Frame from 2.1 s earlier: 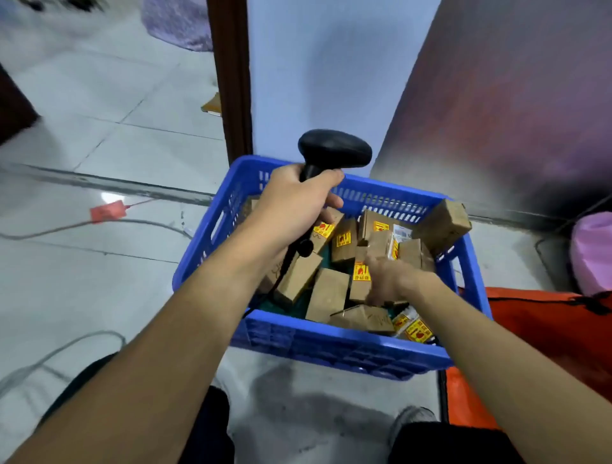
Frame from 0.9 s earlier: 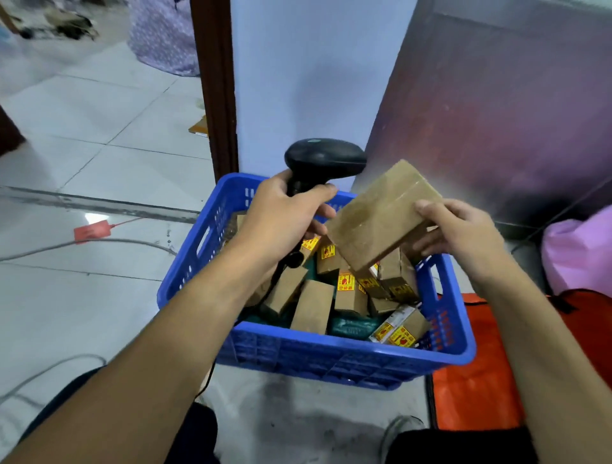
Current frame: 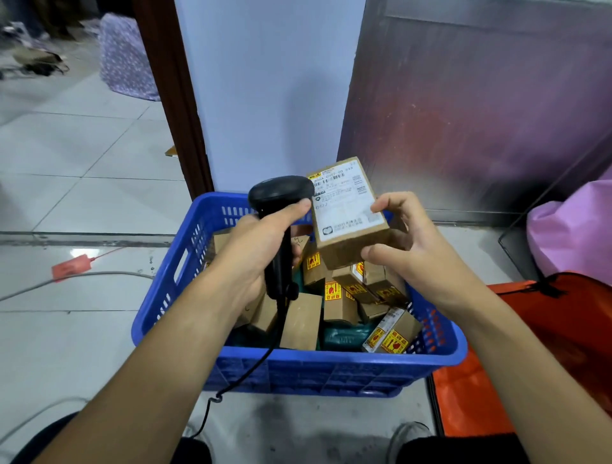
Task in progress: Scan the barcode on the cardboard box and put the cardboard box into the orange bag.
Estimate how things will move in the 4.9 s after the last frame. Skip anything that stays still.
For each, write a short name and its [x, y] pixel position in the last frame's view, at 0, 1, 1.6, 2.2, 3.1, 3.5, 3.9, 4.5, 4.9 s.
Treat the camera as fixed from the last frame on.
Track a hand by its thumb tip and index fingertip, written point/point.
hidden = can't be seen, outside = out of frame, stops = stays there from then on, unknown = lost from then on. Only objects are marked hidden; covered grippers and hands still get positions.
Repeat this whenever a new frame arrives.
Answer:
black handheld barcode scanner: [280, 210] [274, 201] [293, 210] [292, 211] [293, 215] [296, 213] [329, 207] [482, 275] [502, 306]
cardboard box with white label: [346, 210] [374, 204] [376, 212] [374, 212] [375, 214] [370, 215] [371, 214] [521, 336] [522, 403]
left hand: [310, 202]/[306, 218] [302, 214]/[300, 215] [323, 221]/[311, 243] [322, 224]/[306, 246] [320, 229]/[308, 250] [316, 229]/[312, 236] [348, 204]/[348, 210] [485, 289]/[476, 299] [507, 308]/[496, 321]
right hand: [362, 250]/[372, 210] [364, 231]/[376, 209] [368, 237]/[377, 216] [366, 237]/[375, 216] [367, 238]/[376, 216] [364, 240]/[371, 216] [371, 236]/[386, 216] [541, 353]/[551, 345] [544, 402]/[521, 407]

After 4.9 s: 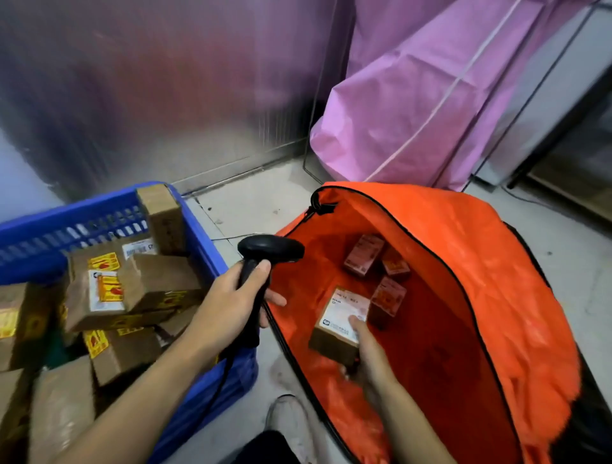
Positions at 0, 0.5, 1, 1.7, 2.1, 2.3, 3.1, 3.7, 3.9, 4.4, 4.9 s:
black handheld barcode scanner: [266, 259] [263, 248] [75, 243] outside outside outside outside hidden hidden hidden hidden
cardboard box with white label: [341, 323] [337, 268] stops
cardboard box with white label and yellow fragile stickers: [161, 282] [161, 282] [161, 282] [161, 282] [144, 278] [148, 278] outside outside outside outside outside
left hand: [267, 262]/[270, 277] [261, 244]/[269, 262] [63, 242]/[93, 266] outside outside outside outside unknown
right hand: [348, 319]/[335, 335] [343, 278]/[339, 282] [202, 282]/[193, 296] [3, 298]/[20, 293] [135, 312]/[119, 252] [144, 306]/[123, 252] outside outside outside unknown

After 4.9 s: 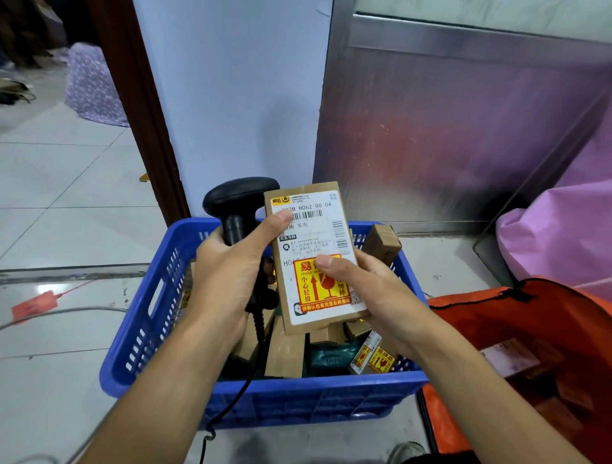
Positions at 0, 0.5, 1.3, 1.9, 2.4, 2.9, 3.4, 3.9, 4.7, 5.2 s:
black handheld barcode scanner: [239, 208] [250, 216] [284, 228] [280, 237] [277, 235] [279, 232] [285, 240] [269, 247] [272, 252] [258, 254]
cardboard box with white label and yellow fragile stickers: [316, 256] [338, 240] [388, 235] [390, 235] [391, 236] [389, 237] [376, 252] [356, 266] [355, 271] [355, 275]
left hand: [286, 214]/[275, 222] [279, 230]/[275, 232] [313, 243]/[307, 262] [313, 259]/[301, 274] [307, 257]/[296, 271] [310, 257]/[298, 270] [303, 262]/[294, 277] [290, 269]/[266, 290] [286, 279]/[265, 299] [272, 284]/[245, 304]
right hand: [323, 264]/[318, 247] [332, 259]/[339, 237] [375, 242]/[392, 229] [376, 241]/[395, 231] [378, 242]/[397, 230] [376, 244]/[396, 231] [373, 243]/[369, 250] [366, 270]/[374, 237] [365, 274]/[371, 243] [363, 279]/[372, 246]

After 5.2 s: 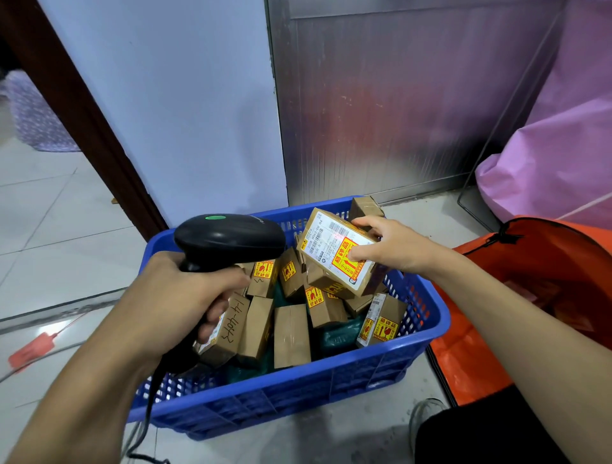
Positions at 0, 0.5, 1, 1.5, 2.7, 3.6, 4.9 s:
black handheld barcode scanner: [226, 250] [217, 249] [227, 245] [239, 220] [454, 278] [449, 271] [245, 237]
cardboard box with white label and yellow fragile stickers: [339, 252] [335, 252] [328, 251] [339, 233] [555, 373] [548, 317] [548, 317]
left hand: [249, 277]/[220, 303] [239, 278]/[212, 300] [249, 267]/[234, 291] [264, 222]/[267, 246] [468, 289]/[467, 297] [467, 281]/[460, 291] [264, 251]/[268, 249]
right hand: [348, 253]/[352, 219] [342, 253]/[344, 220] [338, 253]/[339, 219] [345, 233]/[352, 213] [561, 382]/[539, 384] [504, 383]/[504, 386] [353, 297]/[353, 270]

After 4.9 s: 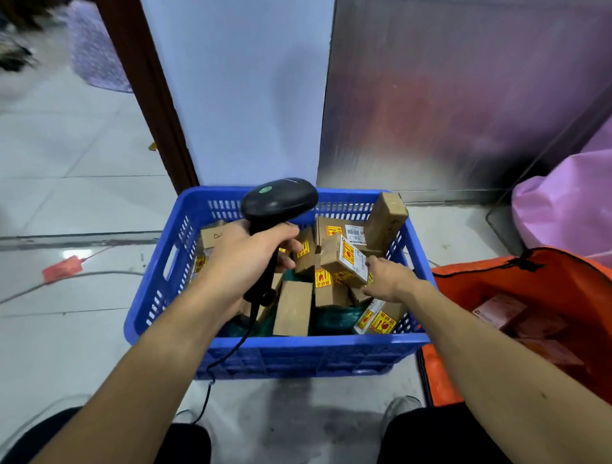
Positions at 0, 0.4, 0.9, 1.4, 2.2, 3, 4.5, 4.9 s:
black handheld barcode scanner: [276, 210] [291, 211] [298, 215] [314, 223] [287, 204] [216, 182] [254, 198] [270, 203]
cardboard box with white label and yellow fragile stickers: [344, 260] [342, 257] [335, 255] [335, 254] [335, 250] [293, 193] [355, 196] [362, 199]
left hand: [292, 228]/[295, 227] [305, 228]/[308, 233] [313, 233]/[315, 239] [302, 256]/[303, 281] [299, 219]/[301, 226] [260, 179]/[263, 187] [285, 192]/[291, 208] [301, 221]/[295, 239]
right hand: [361, 288]/[366, 263] [344, 279]/[350, 236] [333, 273]/[338, 230] unknown

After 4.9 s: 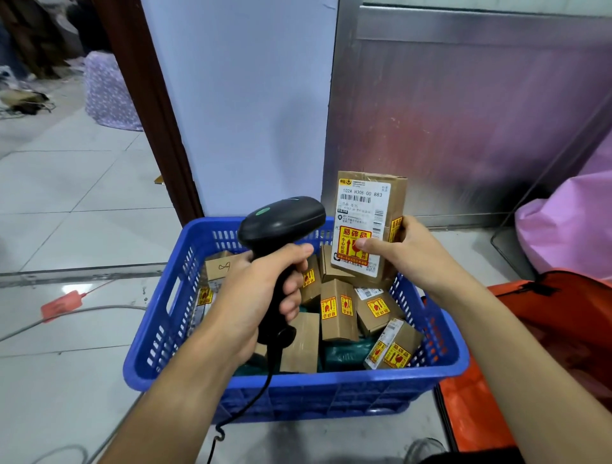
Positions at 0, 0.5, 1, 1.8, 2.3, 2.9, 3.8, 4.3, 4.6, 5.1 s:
black handheld barcode scanner: [280, 232] [285, 239] [289, 243] [310, 247] [416, 284] [507, 302] [518, 310] [523, 289] [477, 225] [231, 240]
cardboard box with white label and yellow fragile stickers: [368, 226] [373, 229] [372, 229] [395, 227] [489, 281] [531, 370] hidden hidden hidden hidden
left hand: [312, 249]/[306, 268] [318, 263]/[298, 284] [321, 267]/[301, 287] [341, 265]/[334, 281] [454, 294]/[451, 297] [512, 326]/[506, 328] [527, 310]/[515, 327] [529, 289]/[509, 309] [479, 228]/[462, 253] [231, 242]/[240, 262]
right hand: [359, 237]/[371, 220] [363, 237]/[378, 224] [361, 238]/[374, 226] [385, 242]/[398, 227] [497, 277]/[500, 274] [547, 399]/[532, 395] [577, 366]/[554, 365] [551, 335]/[533, 332] [520, 259]/[503, 263] [332, 265]/[342, 276]

